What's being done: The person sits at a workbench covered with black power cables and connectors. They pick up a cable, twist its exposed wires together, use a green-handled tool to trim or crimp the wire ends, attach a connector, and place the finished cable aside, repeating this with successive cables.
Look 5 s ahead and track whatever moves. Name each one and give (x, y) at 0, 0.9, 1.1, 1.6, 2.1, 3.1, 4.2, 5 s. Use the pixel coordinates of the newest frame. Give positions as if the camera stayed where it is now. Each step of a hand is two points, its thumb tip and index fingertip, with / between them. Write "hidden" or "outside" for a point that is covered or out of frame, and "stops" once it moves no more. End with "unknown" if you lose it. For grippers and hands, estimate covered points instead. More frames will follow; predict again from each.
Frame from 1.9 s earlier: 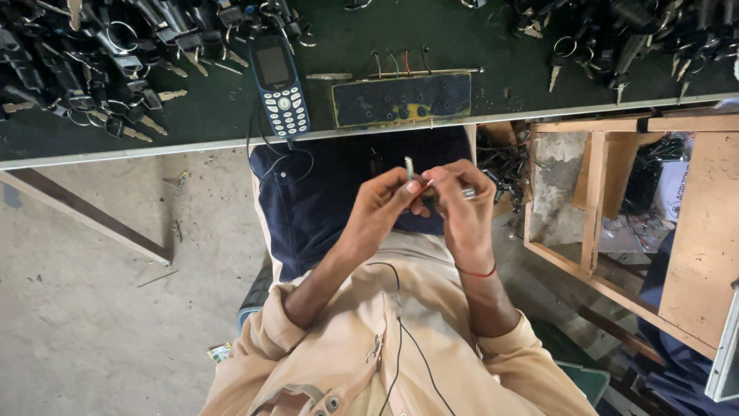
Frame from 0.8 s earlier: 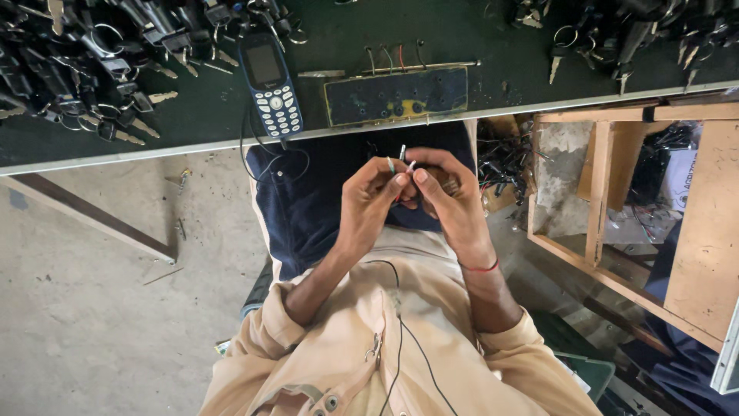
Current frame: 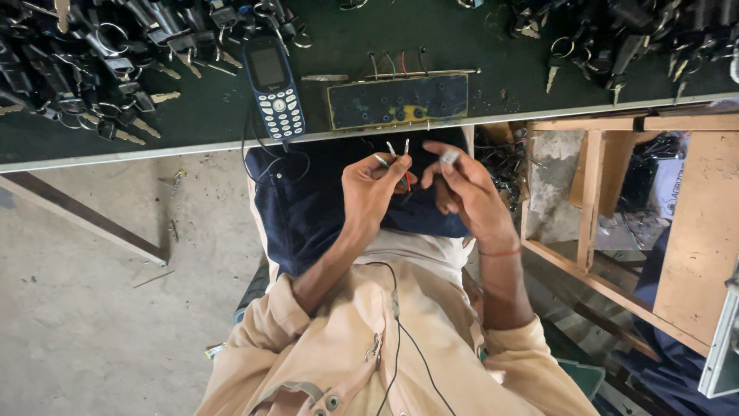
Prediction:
black ignition switch with key and wired cable: (406, 180) (409, 171) (407, 166) (404, 165) (404, 162) (406, 166) (403, 165) (400, 171)
left hand: (405, 159)/(408, 165) (406, 149)/(409, 155) (404, 140)/(408, 146) (402, 138)/(406, 140) (403, 133)/(404, 144) (394, 148)/(389, 167) (383, 144)/(377, 172) (382, 132)/(381, 162)
right hand: (447, 165)/(430, 149) (435, 147)/(424, 169) (437, 145)/(427, 167) (427, 130)/(414, 152) (428, 139)/(413, 151) (408, 139)/(408, 148) (407, 134)/(404, 144) (415, 166)/(395, 142)

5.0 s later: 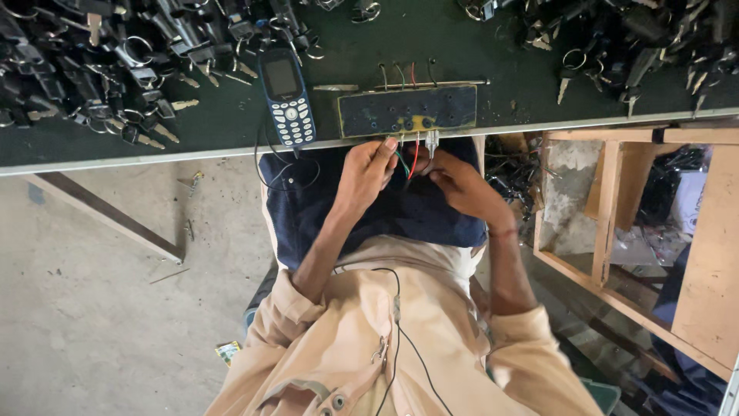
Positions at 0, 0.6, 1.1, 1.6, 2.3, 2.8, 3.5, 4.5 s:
black ignition switch with key and wired cable: (409, 179) (409, 199) (441, 218) (454, 221) (426, 204) (435, 211) (496, 256) (419, 225)
left hand: (392, 140)/(390, 169) (362, 141)/(382, 165) (448, 238)/(477, 216) (459, 241)/(470, 213) (433, 222)/(445, 195) (435, 223)/(439, 202) (521, 291)/(545, 256) (428, 232)/(443, 218)
right hand: (424, 175)/(405, 151) (430, 213)/(428, 198) (465, 256)/(456, 209) (521, 242)/(506, 224) (502, 201)/(466, 154) (445, 232)/(430, 172) outside/(715, 180) outside

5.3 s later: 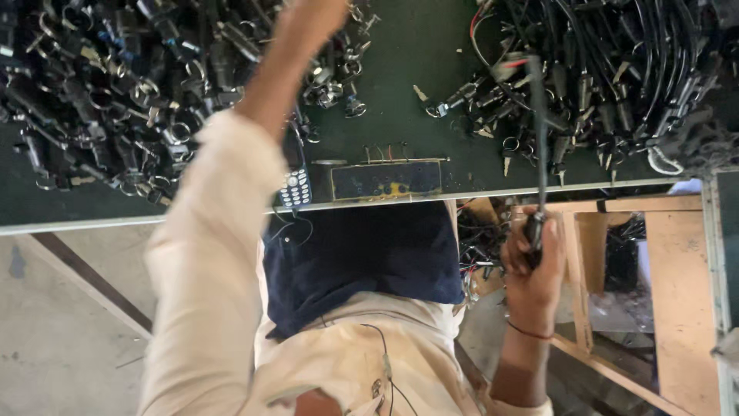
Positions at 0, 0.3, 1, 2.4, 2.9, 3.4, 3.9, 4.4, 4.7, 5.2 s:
black ignition switch with key and wired cable: (539, 185) (442, 187) (387, 245) (402, 267) (383, 244) (389, 256) (388, 257) (390, 258) (382, 256) (380, 258)
right hand: (553, 215)/(524, 206) (441, 213)/(441, 191) (418, 200)/(406, 202) (425, 231)/(419, 229) (423, 232)/(414, 223) (431, 220)/(422, 211) (428, 218)/(419, 213) (427, 217)/(416, 211) (424, 223)/(414, 213) (417, 218)/(409, 221)

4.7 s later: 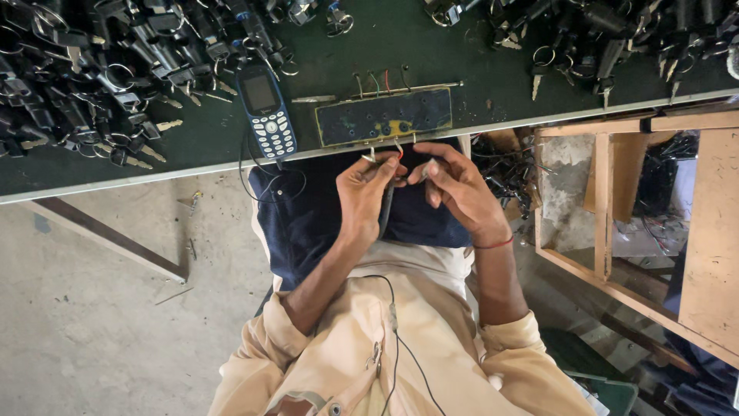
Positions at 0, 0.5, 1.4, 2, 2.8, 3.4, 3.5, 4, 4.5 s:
left hand: (393, 162)/(398, 156) (390, 157)/(392, 150) (392, 159)/(390, 149) (382, 159)/(386, 170) (386, 148)/(393, 169) (375, 141)/(375, 160) (367, 145)/(371, 169) (380, 152)/(371, 181) (381, 143)/(380, 172)
right hand: (433, 164)/(420, 153) (424, 158)/(415, 161) (416, 141)/(409, 152) (404, 148)/(404, 155) (404, 146)/(402, 152) (401, 149)/(394, 149) (399, 149)/(391, 154) (395, 145)/(394, 154) (400, 144)/(398, 159)

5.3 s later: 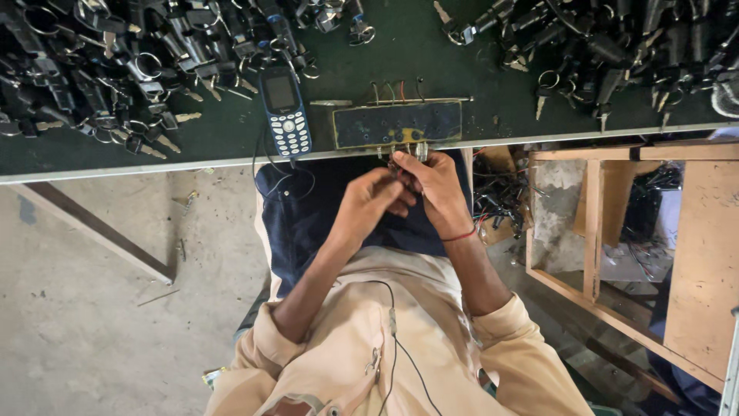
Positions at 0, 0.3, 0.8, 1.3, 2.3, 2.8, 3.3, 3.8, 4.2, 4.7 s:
black ignition switch with key and wired cable: (395, 185) (394, 175) (400, 218) (431, 225) (449, 225) stops
left hand: (400, 185)/(409, 182) (393, 162)/(405, 156) (389, 151)/(404, 152) (461, 252)/(481, 211) (449, 243)/(453, 219) (388, 153)/(404, 158) (384, 155)/(400, 161) (384, 151)/(398, 158) (395, 154)/(405, 157) (394, 151)/(404, 152)
right hand: (400, 157)/(399, 166) (412, 184)/(400, 180) (424, 216)/(416, 194) (472, 237)/(470, 232) (497, 233)/(491, 246) (517, 230)/(521, 239) (510, 231)/(509, 246) stops

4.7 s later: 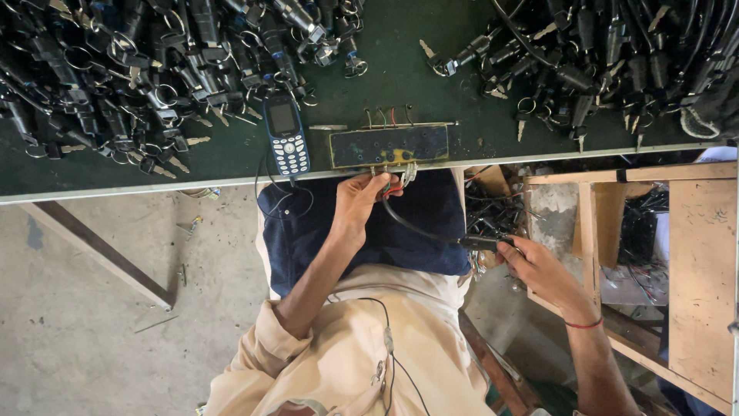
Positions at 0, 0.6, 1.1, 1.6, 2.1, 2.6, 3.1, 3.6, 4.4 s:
black ignition switch with key and wired cable: (445, 239) (449, 244) (455, 245) (455, 242) (457, 240) (468, 241) (461, 238) (443, 227) (427, 227)
left hand: (388, 173)/(398, 173) (402, 235)/(401, 217) (481, 262)/(476, 244) (474, 261)/(472, 246) (470, 258)/(471, 226) (463, 250)/(459, 244) (456, 265)/(461, 230) (446, 244)/(445, 224) (430, 247)/(425, 211)
right hand: (500, 248)/(499, 264) (501, 252)/(502, 267) (503, 252)/(502, 251) (496, 251)/(496, 253) (508, 244)/(502, 263) (512, 238)/(515, 258) (505, 243)/(508, 249) (485, 271)/(462, 215) (454, 230)/(457, 217)

